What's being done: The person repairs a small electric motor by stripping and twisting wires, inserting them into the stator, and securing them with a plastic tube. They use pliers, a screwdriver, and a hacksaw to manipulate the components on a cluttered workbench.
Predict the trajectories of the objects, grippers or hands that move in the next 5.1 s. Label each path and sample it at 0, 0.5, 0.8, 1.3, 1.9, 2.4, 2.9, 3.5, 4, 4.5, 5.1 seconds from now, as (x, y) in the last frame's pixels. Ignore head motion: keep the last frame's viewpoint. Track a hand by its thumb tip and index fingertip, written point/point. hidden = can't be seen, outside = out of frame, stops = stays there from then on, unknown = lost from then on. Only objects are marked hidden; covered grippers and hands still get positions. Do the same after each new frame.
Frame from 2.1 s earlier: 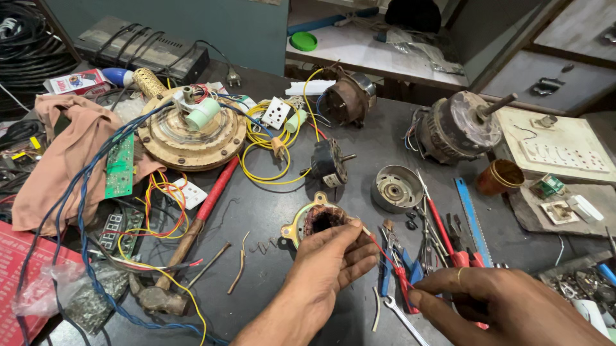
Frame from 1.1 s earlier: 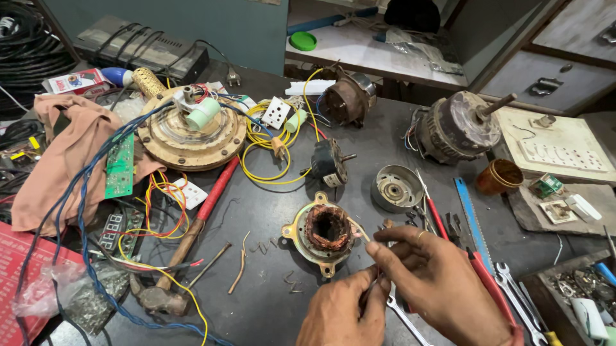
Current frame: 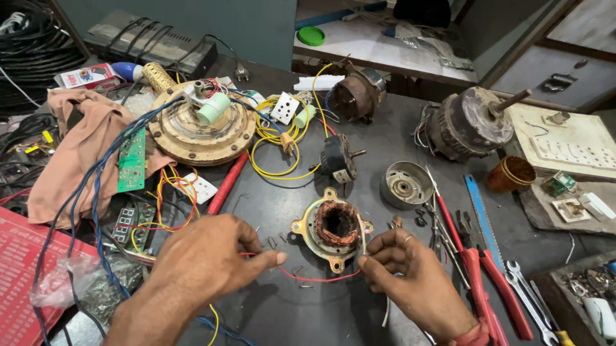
length of yellow wire: (215, 315) (215, 315) (215, 315) (215, 315) (215, 315) (215, 315) (171, 274) (229, 163) (168, 125) (134, 154) (126, 119)
large red-handled pliers: (475, 258) (475, 258) (475, 258) (475, 258) (475, 258) (475, 258) (475, 258) (475, 258) (489, 242) (506, 222) (209, 245)
left hand: (279, 263)/(250, 257) (258, 240)/(252, 232) (260, 228)/(240, 224) (217, 197)/(209, 191) (189, 227)/(189, 215) (185, 237)/(170, 229) (198, 205)/(186, 210) (223, 185)/(236, 197) (200, 145)/(226, 163) (148, 127)/(190, 139) (188, 148)/(195, 173)
right hand: (361, 260)/(369, 253) (356, 262)/(367, 269) (374, 251)/(375, 268) (431, 222)/(429, 226) (446, 219)/(450, 231) (367, 257)/(367, 248) (222, 301)/(221, 287) (480, 249)/(488, 240) unknown

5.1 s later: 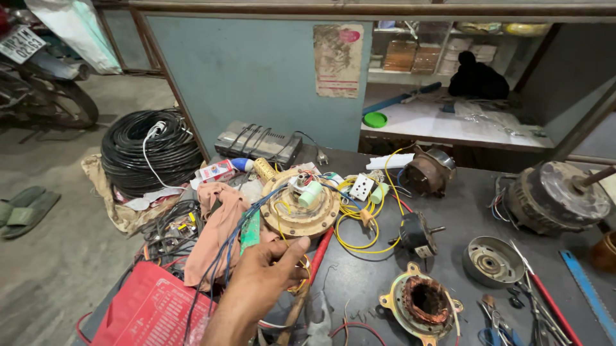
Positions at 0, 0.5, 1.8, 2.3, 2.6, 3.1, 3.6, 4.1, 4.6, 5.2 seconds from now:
length of yellow wire: (283, 235) (281, 242) (286, 254) (309, 267) (398, 327) outside outside (478, 342) outside (488, 342)
large red-handled pliers: (321, 332) (302, 342) (307, 342) outside (561, 329) outside stops
left hand: (304, 245)/(305, 264) (298, 245)/(302, 254) (301, 252)/(302, 264) (324, 259)/(325, 261) outside outside outside outside outside/(476, 342) outside/(477, 337)
right hand: (321, 330)/(310, 301) (295, 334)/(273, 326) (306, 338)/(288, 344) outside (549, 342)/(562, 331) outside/(533, 323) outside/(504, 337) outside/(606, 324) outside outside

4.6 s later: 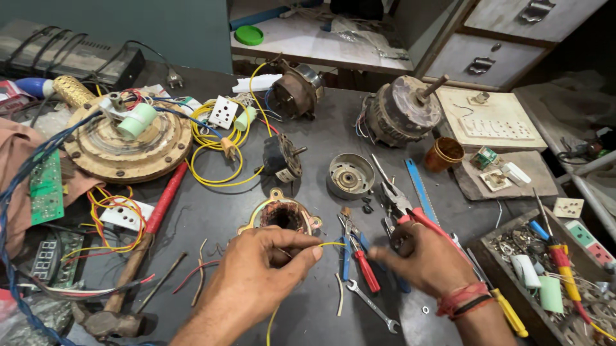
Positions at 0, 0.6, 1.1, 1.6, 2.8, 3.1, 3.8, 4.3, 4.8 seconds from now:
length of yellow wire: (320, 245) (320, 240) (316, 232) (312, 217) (311, 216) (314, 216) (318, 219) (326, 215) (329, 217)
blue-handled wire stripper: (395, 252) (398, 266) (414, 236) (373, 222) (342, 235) (339, 237) (337, 238) (344, 238) (347, 236)
left hand: (318, 253)/(310, 243) (319, 245)/(309, 239) (314, 234)/(308, 233) (309, 225)/(305, 222) (309, 228)/(308, 215) (310, 231)/(310, 215) (310, 232)/(311, 216) (322, 224)/(318, 212) (324, 223)/(323, 212)
right hand: (372, 252)/(400, 232) (382, 268)/(395, 244) (420, 211)/(416, 209) (356, 223)/(347, 217) (332, 242)/(329, 205) (329, 249)/(324, 207) (332, 251)/(328, 205) (329, 246)/(340, 223) (334, 239)/(346, 229)

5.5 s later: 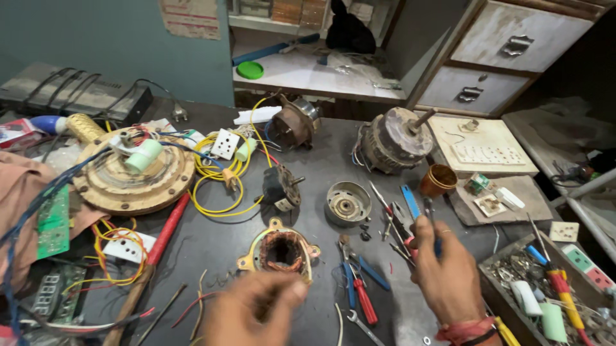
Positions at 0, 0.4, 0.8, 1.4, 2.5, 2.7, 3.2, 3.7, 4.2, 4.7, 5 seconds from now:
length of yellow wire: (303, 280) (182, 221) (177, 206) (142, 261) (157, 271) (164, 266) (155, 263) (154, 266) (188, 239) (274, 255) (286, 259)
blue-handled wire stripper: (433, 231) (389, 249) (381, 258) (367, 261) stops
left hand: (299, 275)/(299, 268) (180, 235)/(181, 231) (173, 217)/(173, 217) (173, 257)/(150, 256) (192, 269)/(167, 270) (191, 265)/(169, 264) (183, 261)/(160, 258) (185, 259)/(166, 261) (188, 245)/(180, 245) (267, 264)/(268, 249) (282, 267)/(286, 250)
right hand: (413, 225)/(411, 239) (380, 252)/(404, 240) (374, 264)/(402, 241) (393, 222)/(402, 225) (466, 208)/(460, 213) (452, 211)/(457, 217) (433, 212)/(432, 217) (428, 217)/(428, 217) (345, 280)/(349, 278) (323, 268)/(322, 259) (320, 269)/(319, 258)

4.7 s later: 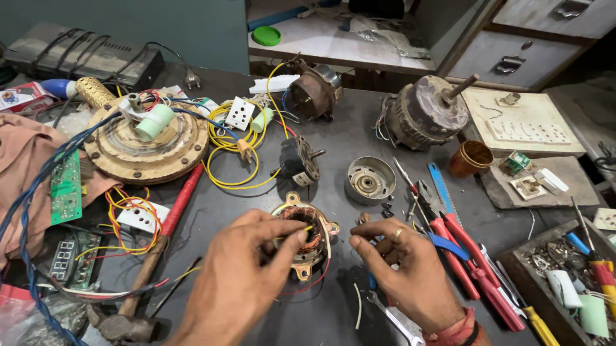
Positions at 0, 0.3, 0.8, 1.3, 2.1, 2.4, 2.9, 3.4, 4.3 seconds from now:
length of yellow wire: (305, 229) (318, 234) (317, 232) (320, 236) (321, 238) (227, 259) (225, 261) stops
left hand: (299, 238)/(298, 222) (314, 242)/(317, 224) (310, 238)/(313, 226) (311, 242)/(315, 230) (317, 243)/(320, 230) stops
right hand: (355, 246)/(353, 237) (352, 246)/(351, 235) (342, 246)/(341, 226) (332, 246)/(328, 226) (333, 242)/(335, 234) (330, 238)/(326, 247) (340, 241)/(332, 252) (338, 257)/(339, 235) (333, 256)/(334, 239)

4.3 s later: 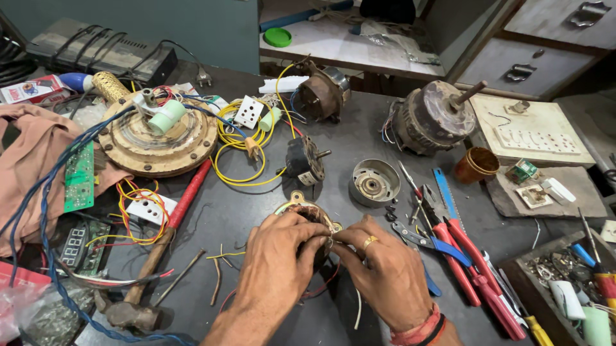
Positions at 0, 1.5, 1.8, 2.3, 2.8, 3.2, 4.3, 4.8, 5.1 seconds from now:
right hand: (335, 252)/(337, 236) (343, 254)/(348, 242) (337, 248)/(341, 232) (336, 241)/(334, 238) (343, 251)/(346, 231) (334, 241)/(337, 239) (341, 238)/(343, 233) (338, 247)/(341, 236) (341, 239)/(335, 247)

